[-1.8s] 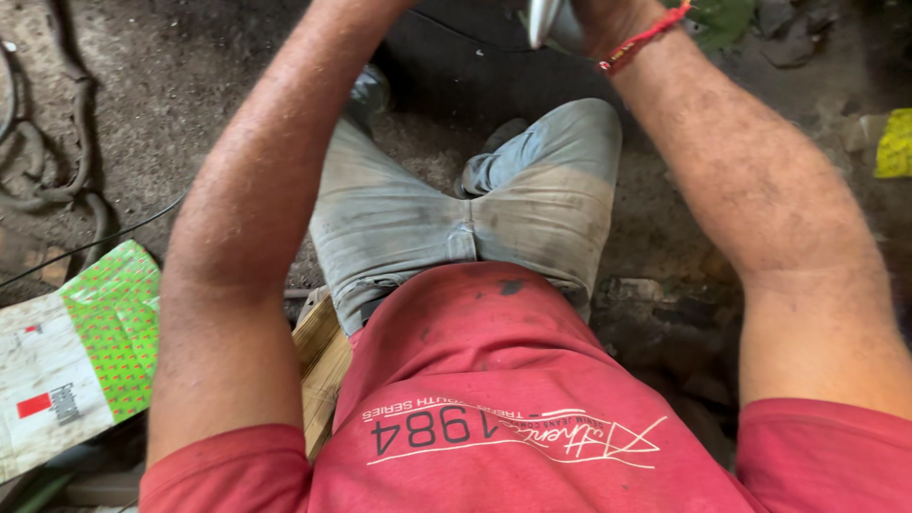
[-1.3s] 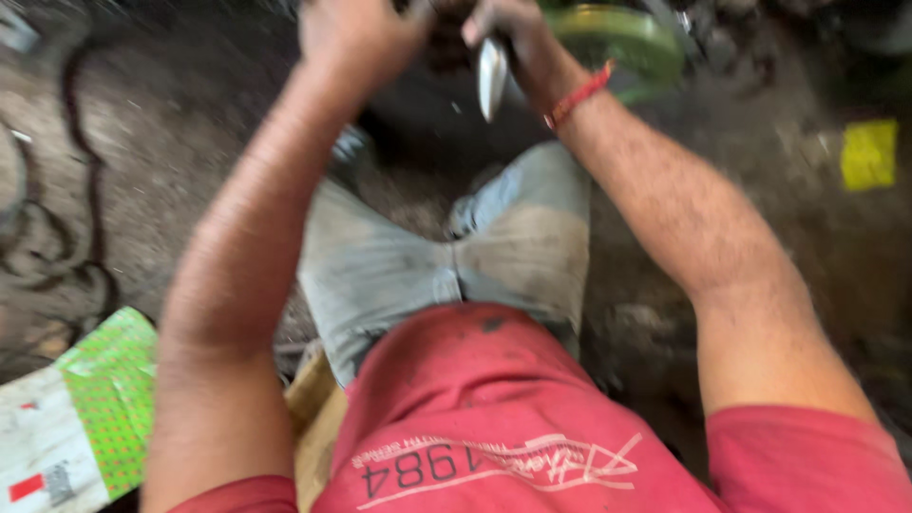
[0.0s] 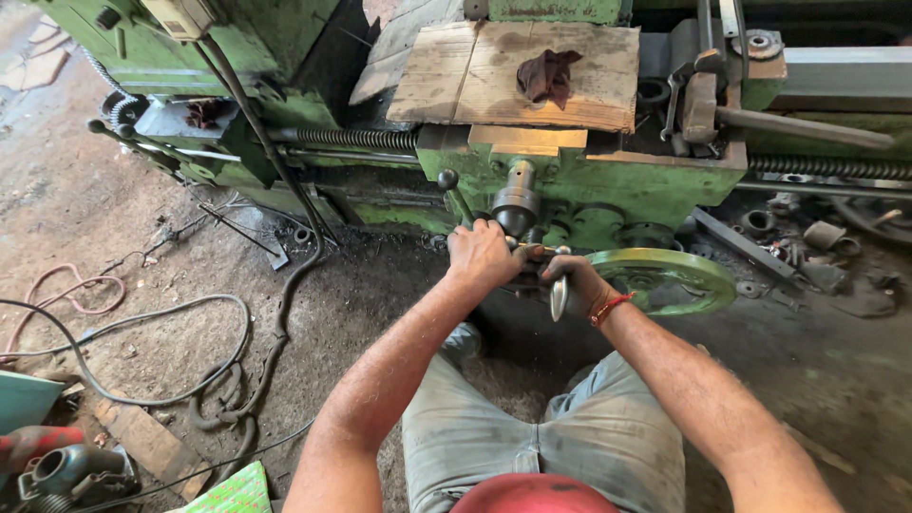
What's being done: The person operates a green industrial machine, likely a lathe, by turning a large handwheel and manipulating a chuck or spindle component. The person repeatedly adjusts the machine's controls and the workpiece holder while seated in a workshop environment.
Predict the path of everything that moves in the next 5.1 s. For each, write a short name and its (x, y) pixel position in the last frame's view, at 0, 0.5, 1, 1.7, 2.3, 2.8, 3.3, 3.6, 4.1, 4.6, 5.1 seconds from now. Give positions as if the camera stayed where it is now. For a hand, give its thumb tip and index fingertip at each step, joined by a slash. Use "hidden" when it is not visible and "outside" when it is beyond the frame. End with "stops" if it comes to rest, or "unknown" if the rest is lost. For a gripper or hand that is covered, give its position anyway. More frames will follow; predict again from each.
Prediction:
steel ball crank handle: (530, 254) (519, 254) (519, 253) (520, 254) (520, 251) (517, 249) (516, 254) stops
left hand: (536, 252)/(489, 235) (523, 254)/(491, 247) (529, 259)/(492, 251) (524, 256)/(499, 246) (523, 226)/(509, 224) (525, 205)/(533, 215) (532, 204)/(536, 209) (538, 205)/(536, 209) (548, 212)/(536, 221) (553, 214)/(540, 224) (559, 216)/(545, 225)
right hand: (548, 273)/(524, 255) (530, 263)/(541, 258) (528, 262)/(537, 261) (520, 265)/(529, 267) (511, 262)/(520, 267) (506, 263)/(512, 264) (508, 263)/(513, 267) (501, 271)/(501, 281) (496, 269)/(490, 281) (488, 266)/(484, 277) (484, 262)/(481, 271)

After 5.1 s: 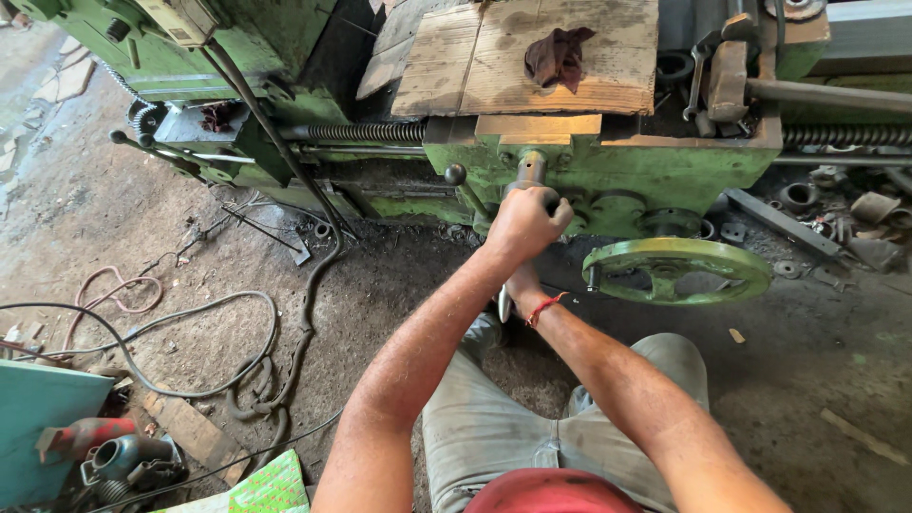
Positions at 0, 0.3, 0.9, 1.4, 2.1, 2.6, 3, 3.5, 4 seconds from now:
steel ball crank handle: (523, 247) (522, 247) (527, 245) (530, 247) (521, 242) (518, 243) (517, 241) (533, 230) (534, 220)
left hand: (568, 203)/(555, 212) (570, 206)/(556, 216) (574, 209)/(557, 219) (573, 206)/(561, 212) (544, 259)/(517, 227) (525, 256)/(521, 230) (524, 254)/(519, 230) (534, 237)/(529, 227) (536, 224)/(540, 218)
right hand: (496, 250)/(493, 259) (494, 253)/(490, 257) (485, 258)/(482, 264) (487, 263)/(485, 271) (616, 260)/(632, 247) (607, 262)/(621, 243) (607, 261)/(619, 243) (603, 268)/(616, 242) (585, 263)/(605, 237)

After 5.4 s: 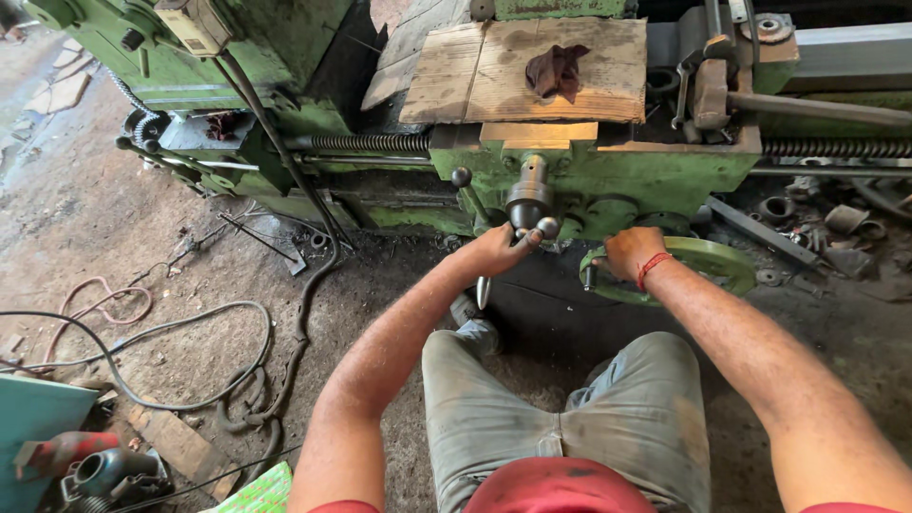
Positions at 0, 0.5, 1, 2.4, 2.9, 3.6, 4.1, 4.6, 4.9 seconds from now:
left hand: (538, 236)/(519, 236) (540, 241)/(511, 235) (542, 245)/(501, 236) (541, 254)/(501, 243) (507, 245)/(496, 241) (496, 230)/(480, 241) (476, 224)/(487, 225) (452, 214)/(467, 219) (456, 210)/(459, 225)
right hand: (594, 263)/(615, 251) (591, 264)/(610, 251) (590, 267)/(611, 256) (529, 232)/(533, 248) (529, 235)/(519, 246) (533, 237)/(518, 244) (520, 258)/(529, 255) (525, 256)/(534, 252) (526, 253)/(534, 252)

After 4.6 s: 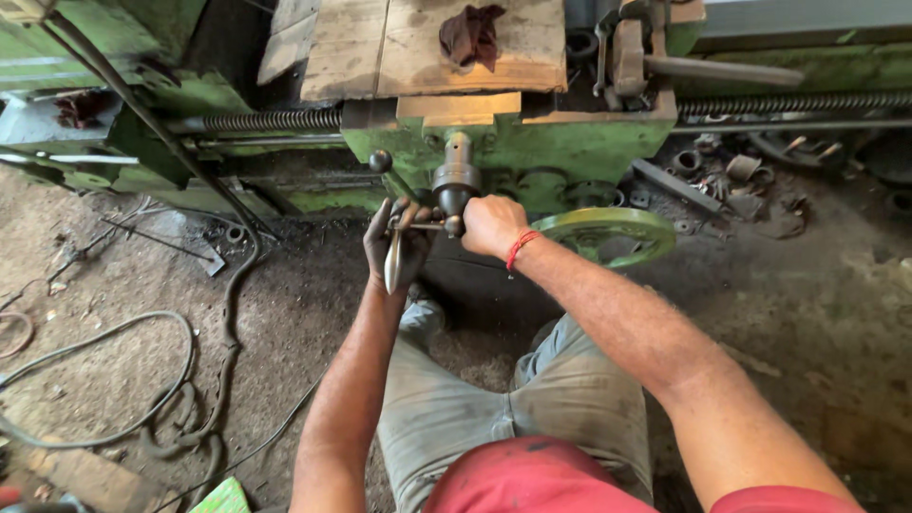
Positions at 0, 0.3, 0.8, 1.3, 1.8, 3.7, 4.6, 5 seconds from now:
left hand: (384, 201)/(402, 205) (388, 197)/(394, 214) (400, 193)/(405, 210) (406, 184)/(411, 204) (410, 180)/(415, 199) (419, 196)/(428, 204) (441, 173)/(449, 192) (450, 171)/(456, 189)
right hand: (471, 237)/(479, 231) (471, 233)/(480, 231) (475, 237)/(482, 235) (468, 233)/(479, 237) (473, 236)/(482, 238) (461, 241)/(453, 225) stops

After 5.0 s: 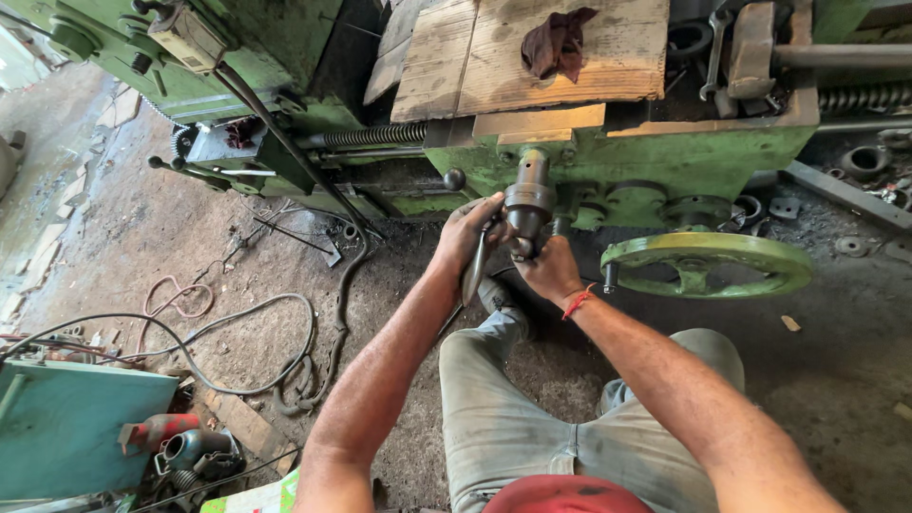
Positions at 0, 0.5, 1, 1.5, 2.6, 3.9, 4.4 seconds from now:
steel ball crank handle: (513, 241) (517, 241) (517, 240) (514, 245) (571, 230) (573, 235) (560, 239)
left hand: (498, 195)/(504, 214) (506, 196)/(514, 215) (515, 197)/(521, 211) (484, 200)/(498, 205) (565, 229)/(584, 220) (560, 244)/(552, 232) (554, 239)/(536, 238)
right hand: (514, 254)/(511, 247) (513, 252)/(512, 245) (508, 248)/(509, 244) (504, 258)/(500, 247) (552, 226)/(549, 233) (581, 233)/(562, 241) (574, 241)/(550, 241)

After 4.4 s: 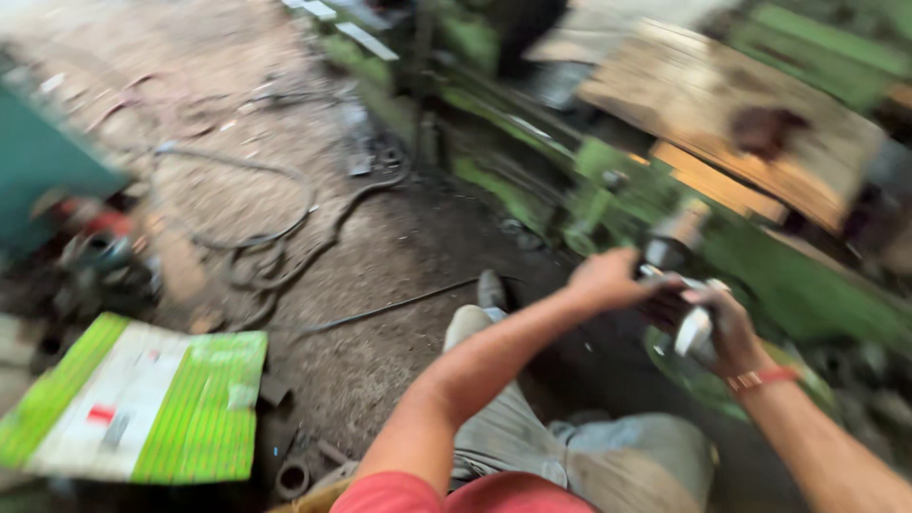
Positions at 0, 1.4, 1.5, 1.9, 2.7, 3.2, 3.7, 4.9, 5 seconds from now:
steel ball crank handle: (673, 288) (654, 270) (672, 261) (670, 269) (680, 300) (669, 284) (670, 287) (651, 296) (652, 296)
left hand: (676, 286)/(637, 274) outside outside outside outside (681, 324)/(640, 271) (665, 294)/(621, 261) (631, 274)/(621, 241) (630, 274)/(621, 240)
right hand: (692, 298)/(660, 285) (678, 290)/(668, 277) (693, 281)/(674, 277) (687, 286)/(665, 276) (689, 311)/(658, 286) (683, 310)/(656, 288) (688, 318)/(657, 280) (657, 318)/(638, 287) (655, 319)/(636, 288)

